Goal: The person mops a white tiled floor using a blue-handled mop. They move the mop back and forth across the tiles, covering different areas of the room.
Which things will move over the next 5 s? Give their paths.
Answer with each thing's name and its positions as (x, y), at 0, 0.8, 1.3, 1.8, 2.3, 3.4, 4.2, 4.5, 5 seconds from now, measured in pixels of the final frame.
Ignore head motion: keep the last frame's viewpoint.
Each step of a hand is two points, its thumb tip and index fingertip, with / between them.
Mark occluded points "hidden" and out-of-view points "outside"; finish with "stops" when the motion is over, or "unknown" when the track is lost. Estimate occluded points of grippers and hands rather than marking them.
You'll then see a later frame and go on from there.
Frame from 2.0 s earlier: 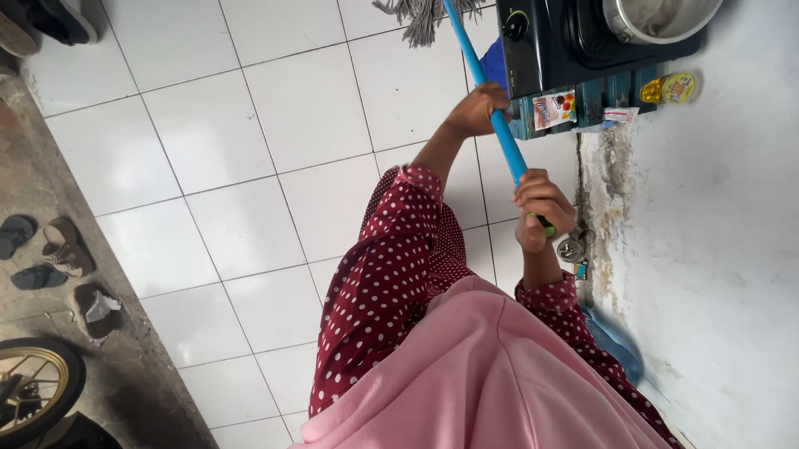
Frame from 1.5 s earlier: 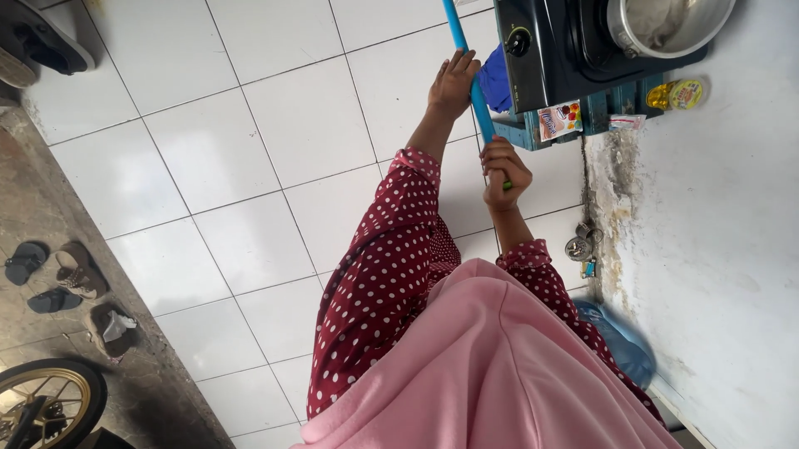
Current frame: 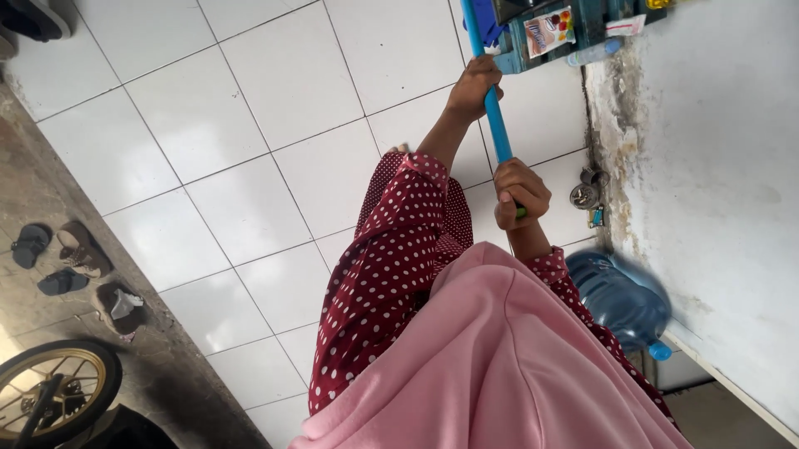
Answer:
blue-handled string mop: (477, 45) (486, 145) (486, 92) (418, 103) (431, 102) (422, 209) (435, 334) (443, 294) (521, 282)
left hand: (498, 86)/(496, 90) (526, 162)/(514, 172) (538, 122)/(528, 130) (489, 131)/(484, 138) (481, 113)/(475, 119) (451, 182)/(446, 191) (495, 302)/(486, 308) (502, 271)/(494, 269) (564, 260)/(563, 273)
right hand: (504, 190)/(505, 202) (543, 316)/(533, 314) (591, 241)/(578, 252) (546, 264)/(558, 266) (535, 233)/(533, 243) (499, 335)/(507, 336) outside (575, 448)/outside (680, 442)/(668, 441)

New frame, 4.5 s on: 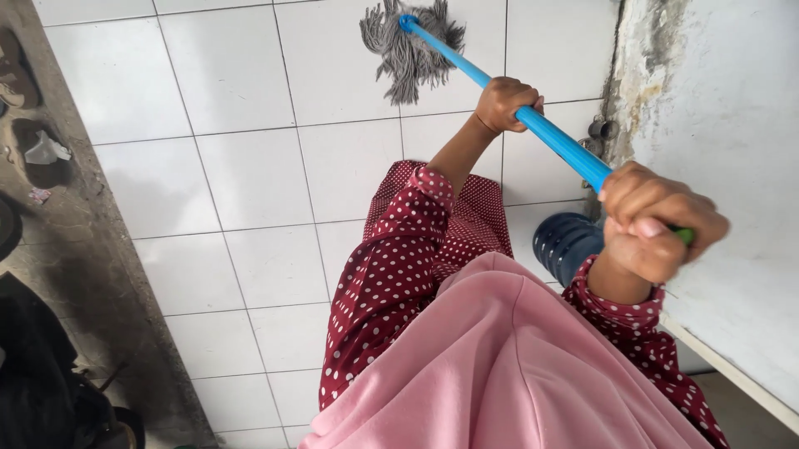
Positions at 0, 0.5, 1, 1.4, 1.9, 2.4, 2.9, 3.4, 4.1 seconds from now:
blue-handled string mop: (479, 77) (564, 106) (620, 105) (613, 56) (582, 175) (471, 158) (521, 218) (648, 169) (714, 157)
left hand: (542, 98)/(526, 110) (602, 123)/(596, 140) (662, 131)/(645, 135) (619, 69)/(611, 80) (616, 185)/(613, 187) (495, 153)/(496, 161) (561, 225)/(557, 229) (668, 183)/(652, 191) (684, 174)/(687, 185)
right hand: (639, 222)/(638, 232) (750, 258)/(723, 271) outside (722, 189)/(698, 203) outside (606, 295)/(601, 295) (720, 373)/(695, 380) outside outside

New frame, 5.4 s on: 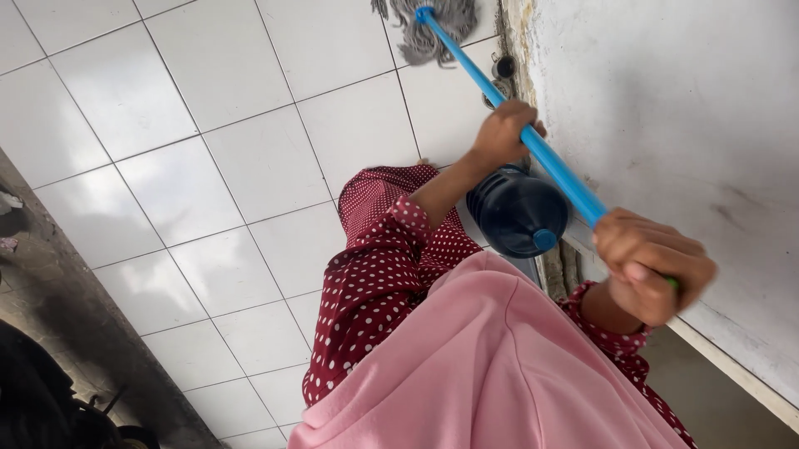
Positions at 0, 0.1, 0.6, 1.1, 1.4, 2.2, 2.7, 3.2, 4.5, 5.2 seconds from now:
blue-handled string mop: (494, 96) (502, 114) (497, 71) (477, 92) (438, 188) (441, 152) (440, 277) (394, 219) (369, 275) (450, 280)
left hand: (539, 129)/(536, 134) (553, 144)/(547, 156) (539, 108)/(525, 116) (521, 117)/(510, 122) (508, 209)/(502, 208) (486, 146)/(483, 151) (503, 244)/(504, 248) (442, 168)/(445, 178) (428, 209)/(429, 213) (502, 219)/(500, 232)
right hand: (629, 263)/(625, 281) (653, 289)/(646, 299) (580, 230)/(580, 241) (549, 243)/(545, 259) (565, 371)/(549, 376) (493, 307)/(500, 311) (627, 434)/(620, 420) (493, 347)/(507, 341) (522, 367)/(536, 363) (652, 388)/(667, 385)

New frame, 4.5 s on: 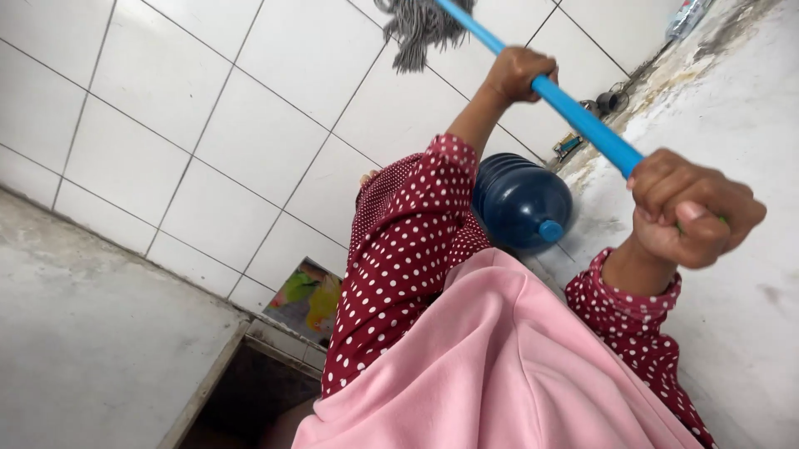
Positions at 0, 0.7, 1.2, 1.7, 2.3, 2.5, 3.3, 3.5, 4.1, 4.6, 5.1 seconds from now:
blue-handled string mop: (494, 45) (554, 132) (635, 109) (576, 175) (488, 257) (501, 225) (467, 281) (471, 264) (434, 214) (420, 354) (343, 310)
left hand: (561, 74)/(552, 81) (590, 153)/(578, 160) (652, 145)/(638, 148) (603, 198)/(599, 198) (529, 266)/(519, 265) (535, 229)/(525, 231) (516, 241)/(507, 252) (516, 220)/(510, 234) (478, 169)/(466, 176) (472, 287)/(470, 287) (376, 236)/(381, 243)
right hand: (681, 207)/(672, 223) (773, 311)/(765, 323) (789, 282)/(745, 299) (698, 353)/(662, 363) outside (572, 418)/(556, 408) outside/(612, 445) (621, 436)/(619, 423) (531, 337)/(536, 334) (558, 446)/(564, 441) (428, 428)/(449, 415)

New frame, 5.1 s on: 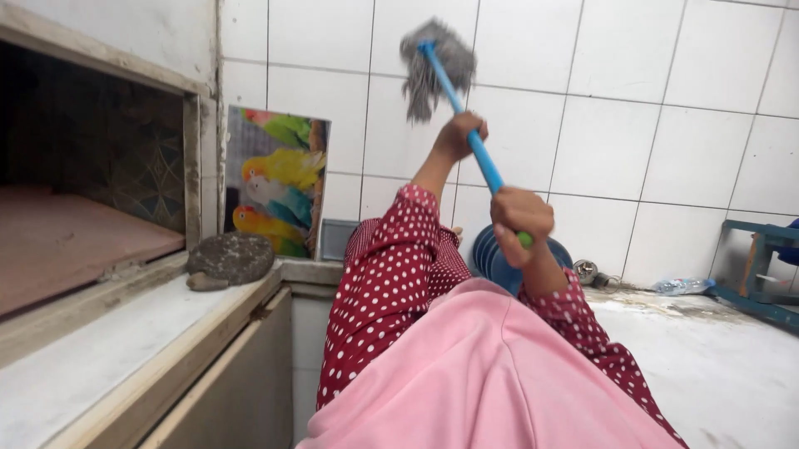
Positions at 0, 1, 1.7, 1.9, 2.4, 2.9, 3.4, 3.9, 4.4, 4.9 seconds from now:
blue-handled string mop: (457, 106) (338, 144) (364, 128) (430, 181) (524, 198) (424, 191) (496, 195) (608, 100) (720, 88) (638, 172)
left hand: (488, 122)/(480, 134) (414, 158)/(414, 165) (417, 158)/(409, 153) (478, 208)/(466, 212) (545, 235)/(534, 236) (462, 222)/(463, 220) (535, 220)/(527, 218) (604, 127)/(592, 135) (721, 129)/(700, 134) (640, 217)/(623, 216)
right hand: (492, 223)/(501, 241) (397, 255)/(424, 260) (411, 248)/(426, 257) (493, 327)/(509, 341) (517, 327)/(526, 333) (522, 352)/(526, 343) (778, 268)/(733, 284) (710, 209)/(736, 224) outside/(792, 277) outside/(788, 321)

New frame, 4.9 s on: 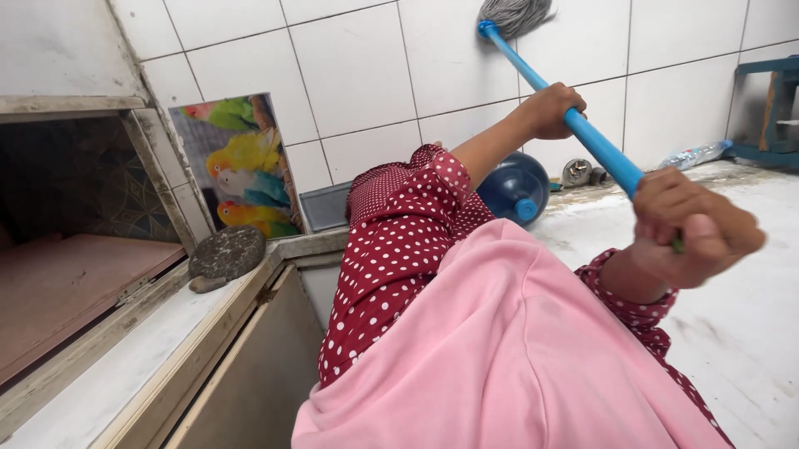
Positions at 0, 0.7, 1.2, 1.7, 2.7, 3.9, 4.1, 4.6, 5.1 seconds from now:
blue-handled string mop: (538, 82) (303, 152) (295, 218) (384, 217) (324, 229) (500, 70) (480, 87) (397, 128) (577, 143)
left hand: (582, 119)/(562, 124) (372, 136)/(366, 148) (372, 184)/(368, 193) (459, 202)/(453, 203) (400, 215)/(398, 217) (543, 101)/(532, 103) (523, 119)/(521, 116) (430, 139)/(430, 144) (612, 178)/(607, 179)
right hand: (689, 219)/(662, 233) (363, 267)/(382, 278) (353, 332)/(385, 332) (500, 334)/(500, 348) (344, 393)/(376, 381) (532, 206)/(536, 224) (635, 224)/(629, 238) (578, 169)/(569, 198) (721, 287)/(744, 296)

